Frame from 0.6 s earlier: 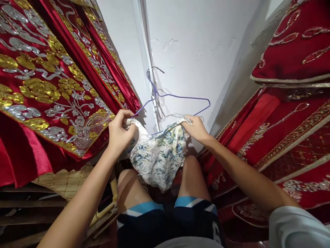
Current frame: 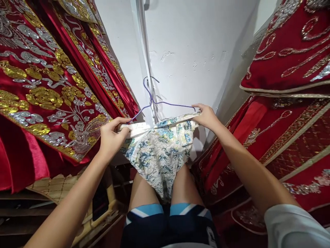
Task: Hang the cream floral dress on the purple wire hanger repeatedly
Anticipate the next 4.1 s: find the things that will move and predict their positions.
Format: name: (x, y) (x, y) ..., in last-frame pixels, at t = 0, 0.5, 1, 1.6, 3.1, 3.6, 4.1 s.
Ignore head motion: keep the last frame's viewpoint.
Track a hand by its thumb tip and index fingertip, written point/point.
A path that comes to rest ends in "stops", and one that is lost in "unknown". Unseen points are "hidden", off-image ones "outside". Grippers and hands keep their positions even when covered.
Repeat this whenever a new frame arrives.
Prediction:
cream floral dress: (160, 153) (165, 149) (161, 149) (161, 140) (110, 199) (157, 151) (150, 149)
purple wire hanger: (157, 110) (154, 109) (153, 110) (145, 101) (116, 142) (167, 98) (149, 110)
left hand: (126, 129)/(132, 122) (126, 121)/(127, 118) (117, 128)/(118, 129) (114, 135)/(115, 134) unknown
right hand: (190, 118)/(191, 106) (187, 113)/(184, 116) (179, 132)/(179, 129) (210, 89)/(194, 94) (165, 141)/(162, 137) (205, 114)/(200, 118) (191, 118)/(188, 122)

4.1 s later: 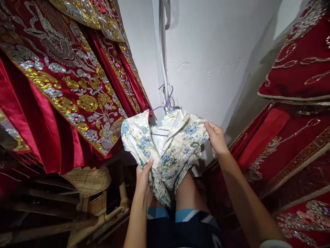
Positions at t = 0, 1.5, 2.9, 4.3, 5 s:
cream floral dress: (164, 150) (157, 152) (162, 146) (177, 145) (179, 196)
left hand: (152, 158)/(149, 154) (151, 169)/(137, 168) (158, 150)/(157, 141) (151, 153)/(151, 152) (182, 161)/(183, 164)
right hand: (205, 123)/(201, 127) (169, 168)/(170, 177) (168, 126)/(165, 130) (184, 153)/(183, 159) (174, 182)/(173, 183)

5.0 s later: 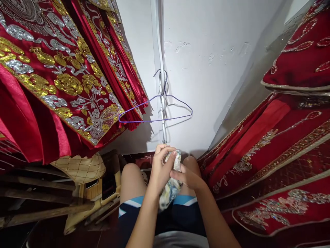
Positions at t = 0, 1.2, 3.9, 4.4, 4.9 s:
cream floral dress: (171, 185) (159, 145) (122, 155) (150, 147) (154, 152)
left hand: (176, 151)/(177, 154) (129, 128)/(128, 135) unknown
right hand: (167, 172)/(167, 172) (177, 120)/(186, 125) (168, 191)/(173, 146) (174, 181)/(170, 163) (175, 160)/(174, 165)

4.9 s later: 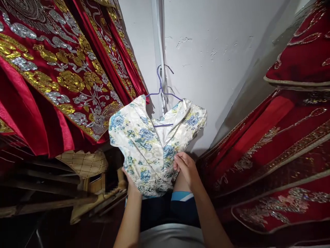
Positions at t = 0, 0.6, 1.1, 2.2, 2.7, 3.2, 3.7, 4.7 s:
cream floral dress: (155, 148) (155, 141) (159, 136) (160, 134) (173, 139) (179, 169) (179, 175) (162, 145)
left hand: (127, 168)/(142, 159) (148, 160)/(144, 159) (166, 157)/(165, 160) (116, 100)/(118, 101) (141, 142)/(142, 146) (184, 160)/(187, 163) (171, 176)/(166, 180) (142, 117)/(144, 112)
right hand: (174, 156)/(173, 162) (168, 150)/(170, 162) (163, 146)/(161, 155) (165, 129)/(167, 138) (176, 151)/(178, 161) (185, 151)/(176, 159) (183, 173)/(183, 168) (183, 121)/(185, 122)

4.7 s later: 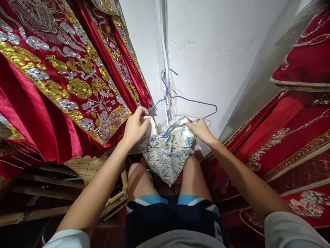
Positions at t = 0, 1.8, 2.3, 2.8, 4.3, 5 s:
cream floral dress: (168, 148) (146, 197) (151, 181) (165, 145) (163, 143) (168, 140)
purple wire hanger: (173, 106) hidden (165, 138) (164, 104) (168, 107) (168, 107)
right hand: (187, 123)/(189, 124) (180, 188)/(165, 178) (218, 140)/(213, 146) (216, 112)/(210, 115) (181, 158)/(182, 170) (172, 163)/(172, 172)

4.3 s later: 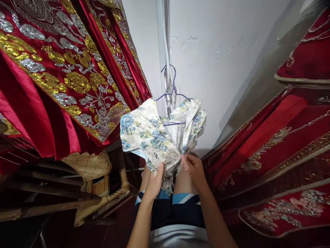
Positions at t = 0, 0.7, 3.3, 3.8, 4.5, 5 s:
cream floral dress: (162, 141) (168, 138) (183, 156) (180, 183) (170, 173) (165, 146)
left hand: (161, 163)/(159, 155) (162, 164)/(160, 162) (179, 152)/(182, 157) (174, 155)/(188, 152) (147, 176)/(144, 175) (135, 145)/(137, 144)
right hand: (181, 156)/(182, 168) (172, 161)/(172, 170) unknown

